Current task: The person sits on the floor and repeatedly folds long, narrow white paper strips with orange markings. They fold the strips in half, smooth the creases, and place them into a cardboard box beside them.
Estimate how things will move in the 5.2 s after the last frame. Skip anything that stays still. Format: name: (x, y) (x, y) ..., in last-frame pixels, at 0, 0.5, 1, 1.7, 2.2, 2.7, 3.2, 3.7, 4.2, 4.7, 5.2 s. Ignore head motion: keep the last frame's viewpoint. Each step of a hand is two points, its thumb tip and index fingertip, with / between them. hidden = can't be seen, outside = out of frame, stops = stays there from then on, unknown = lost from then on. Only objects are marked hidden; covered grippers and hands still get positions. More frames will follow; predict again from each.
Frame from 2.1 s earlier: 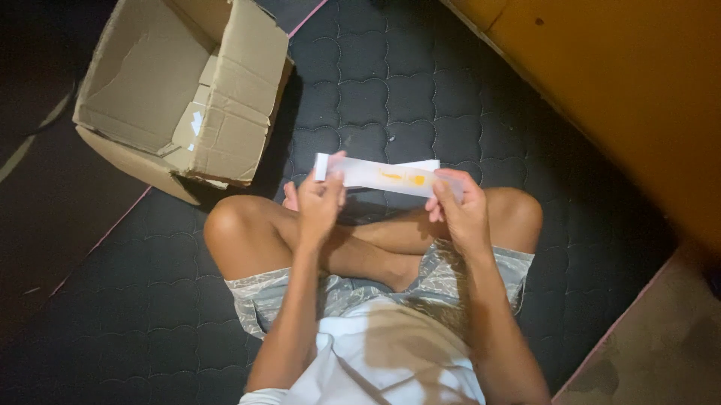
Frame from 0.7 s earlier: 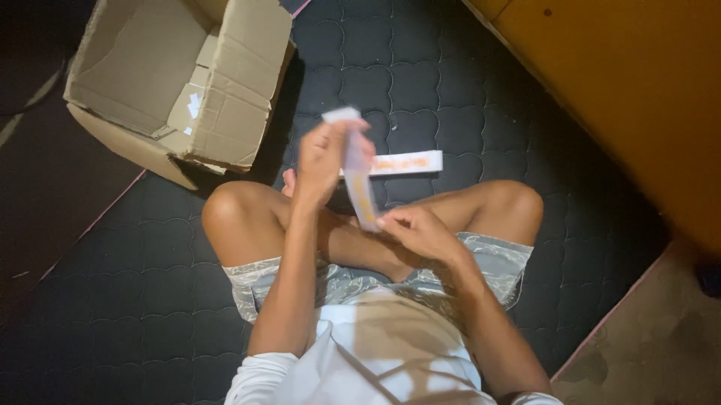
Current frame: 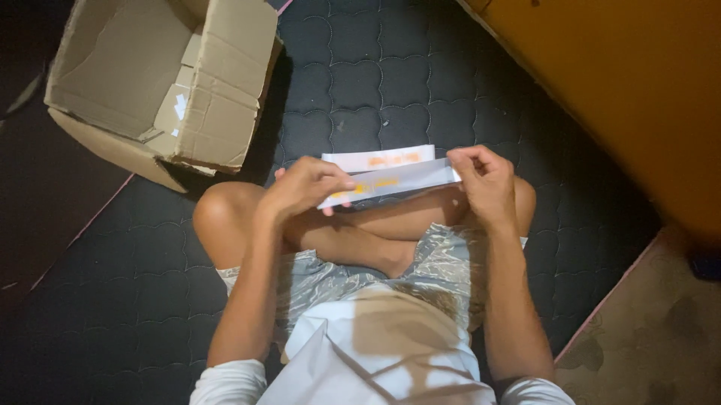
translucent white strip with orange markings: (389, 181) (413, 171) (381, 171) (388, 168) (388, 172) (360, 166) (393, 168) (385, 185) (380, 187) (369, 202) (326, 170)
left hand: (353, 187)/(356, 189) (357, 167)/(360, 165) (329, 168)/(332, 162) (327, 155)/(334, 145) (344, 157)/(356, 151) (294, 151)/(303, 142) (308, 164)/(341, 168) (387, 187)/(389, 185) (382, 184)/(379, 182) (371, 158)/(374, 176) (275, 134)/(283, 122)
right hand: (452, 154)/(451, 153) (374, 187)/(371, 189) (428, 158)/(419, 150) (438, 164)/(429, 155) (372, 162)/(366, 156) (412, 161)/(410, 178) (440, 147)/(440, 146) (431, 152)/(411, 131) (388, 187)/(389, 179) (374, 170)/(376, 187) (386, 193)/(383, 211)

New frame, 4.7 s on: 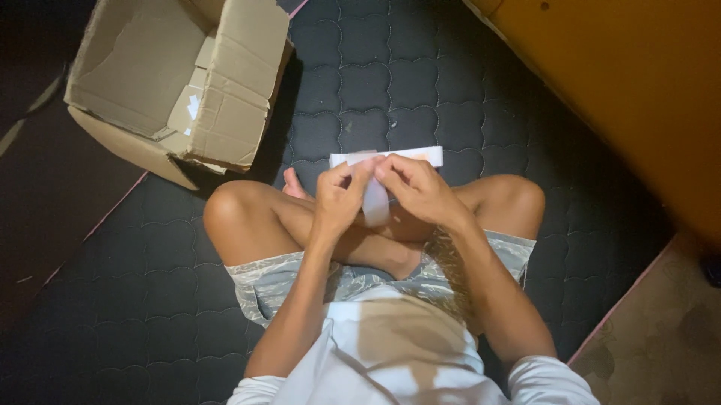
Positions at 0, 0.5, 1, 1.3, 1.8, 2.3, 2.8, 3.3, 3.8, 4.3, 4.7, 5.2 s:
translucent white strip with orange markings: (375, 200) (334, 169) (340, 150) (368, 175) (369, 172) (340, 190) (401, 205) (408, 184) (433, 164) (410, 137) (456, 144) (454, 148)
left hand: (378, 157)/(381, 175) (283, 133)/(291, 121) (368, 166)/(364, 151) (341, 146)/(328, 152) (325, 162)/(338, 165) (343, 156)/(357, 137) (367, 215)/(371, 214) (360, 177)/(364, 175) (364, 152)/(373, 147) (359, 144)/(361, 144) (390, 137)/(392, 138) (415, 139)/(417, 139)
right hand: (381, 169)/(383, 186) (392, 193)/(390, 210) (388, 187)/(386, 185) (414, 194)/(409, 189) (433, 176)/(425, 178) (409, 200)/(405, 179) (449, 186)/(446, 178) (454, 179)/(456, 171) (490, 168)/(488, 158) (447, 160)/(451, 155) (539, 170)/(528, 178) (544, 184)/(511, 154)

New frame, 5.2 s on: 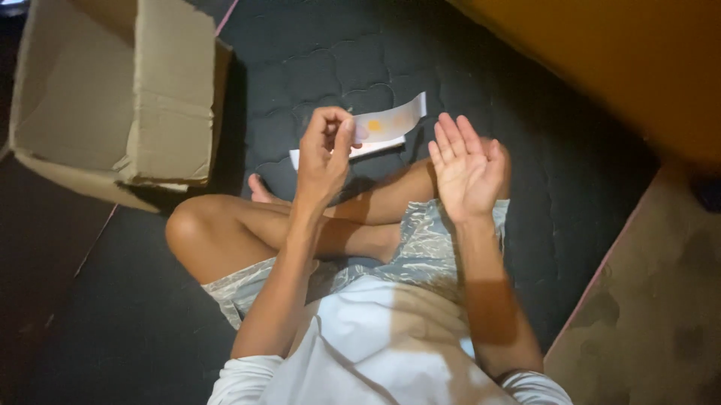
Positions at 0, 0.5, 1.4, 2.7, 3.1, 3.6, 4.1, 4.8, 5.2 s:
translucent white strip with orange markings: (391, 121) (373, 121) (361, 123) (348, 129) (345, 137) (343, 135) (336, 133) (346, 146) (333, 147)
left hand: (349, 121)/(352, 120) (342, 121)/(346, 121) (330, 125)/(333, 124) (317, 131)/(319, 130) (293, 139)/(297, 136) (272, 145)/(275, 145) (266, 143)/(270, 144) (290, 155)/(293, 157) (278, 140)/(277, 134)
right hand: (496, 142)/(461, 117) (474, 137)/(432, 116) (474, 137)/(400, 123) (411, 145)/(405, 157) (392, 125)/(377, 122) (396, 129)/(400, 131) (407, 119)/(407, 116) (406, 132)/(402, 129) (388, 122)/(390, 113)

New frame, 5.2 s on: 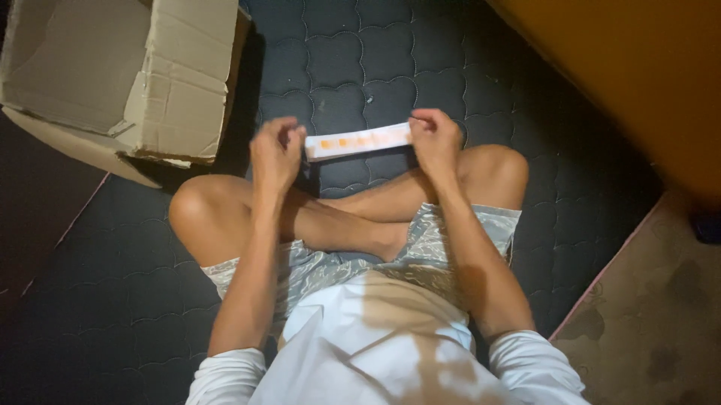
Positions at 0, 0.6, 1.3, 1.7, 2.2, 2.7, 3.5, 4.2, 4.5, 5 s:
translucent white strip with orange markings: hidden hidden hidden (225, 89) (351, 121) (349, 158) (330, 149) (361, 167) (355, 162) (355, 153)
open cardboard box: (124, 81) (147, 98) (153, 89) (146, 98) (121, 83) (121, 83) (154, 102) (158, 87) stops
left hand: (297, 129)/(296, 123) (239, 120)/(245, 113) (235, 117)/(218, 108) (200, 96)/(210, 94) (305, 146)/(313, 138) (224, 111)/(171, 109) (274, 122)/(239, 107) (371, 156)/(376, 158) (384, 169)/(379, 136) (366, 152)/(369, 151)
right hand: (411, 123)/(414, 114) (221, 103)/(250, 74) (256, 117)/(280, 84) (232, 106)/(256, 70) (379, 129)/(364, 122) (390, 131)/(385, 121) (367, 123)/(362, 109) (385, 145)/(380, 137) (386, 149)/(382, 137) (401, 135)/(398, 130)

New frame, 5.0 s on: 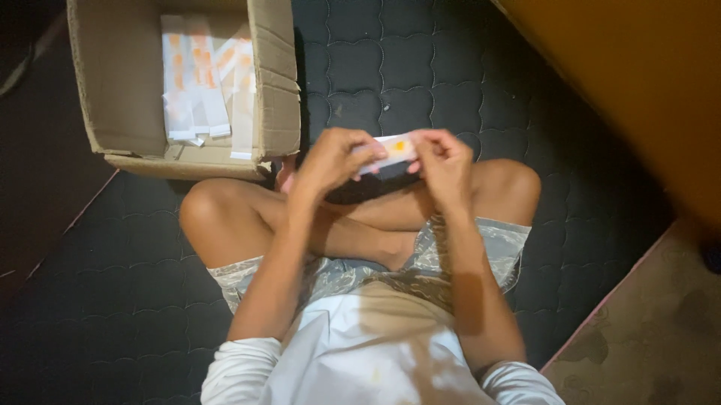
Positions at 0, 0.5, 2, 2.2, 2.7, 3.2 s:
translucent white strip with orange markings: (370, 154) (381, 133) (381, 136) (386, 130) (366, 133) (371, 140)
left hand: (381, 154)/(383, 153) (341, 129)/(342, 127) (324, 128)/(335, 119) (317, 126)/(328, 117) (298, 130)/(310, 123) (377, 128)/(373, 101)
right hand: (416, 139)/(413, 134) (457, 120)/(457, 115) (452, 128)/(444, 120) (450, 123)/(439, 116) (437, 122)/(429, 121) (437, 130)/(428, 130)

